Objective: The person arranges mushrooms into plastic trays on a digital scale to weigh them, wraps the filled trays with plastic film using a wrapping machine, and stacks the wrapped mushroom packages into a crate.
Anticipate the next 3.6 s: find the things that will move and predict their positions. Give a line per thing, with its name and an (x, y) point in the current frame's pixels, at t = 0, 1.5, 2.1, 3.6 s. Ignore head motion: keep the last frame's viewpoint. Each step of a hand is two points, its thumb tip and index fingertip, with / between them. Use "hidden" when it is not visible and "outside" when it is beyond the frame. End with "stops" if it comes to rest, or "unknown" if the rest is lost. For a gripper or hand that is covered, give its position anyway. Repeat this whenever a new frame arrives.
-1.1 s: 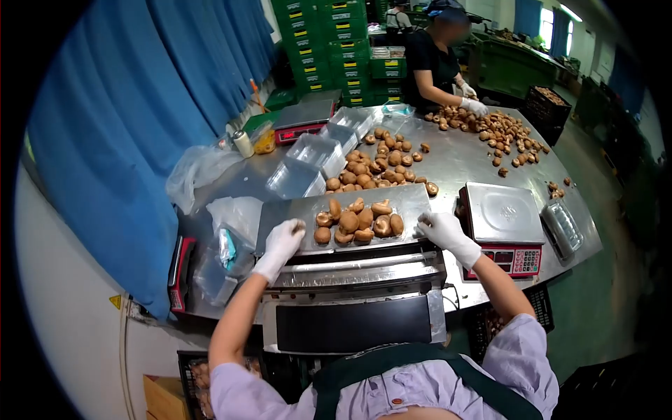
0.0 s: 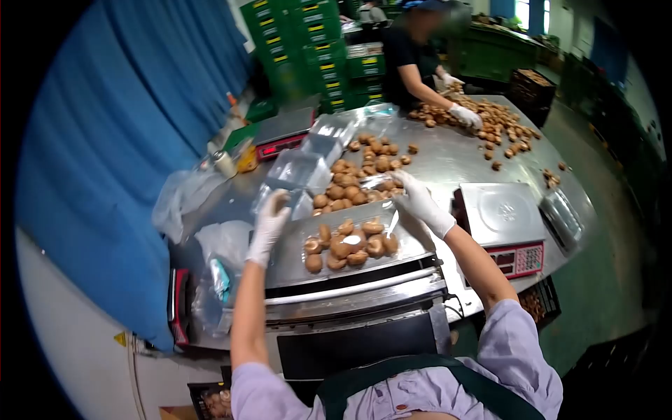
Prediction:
clear plastic tray of mushrooms: (350, 245) (369, 350) (371, 363) (340, 412)
sheet of clear plastic wrapping film: (346, 226) (371, 347) (373, 359) (333, 413)
left hand: (285, 209)/(284, 195) (313, 353)/(315, 357) (331, 375)/(334, 375) outside
right hand: (395, 191)/(393, 176) (416, 334)/(420, 335) (419, 351)/(415, 349) (321, 393)/(324, 401)

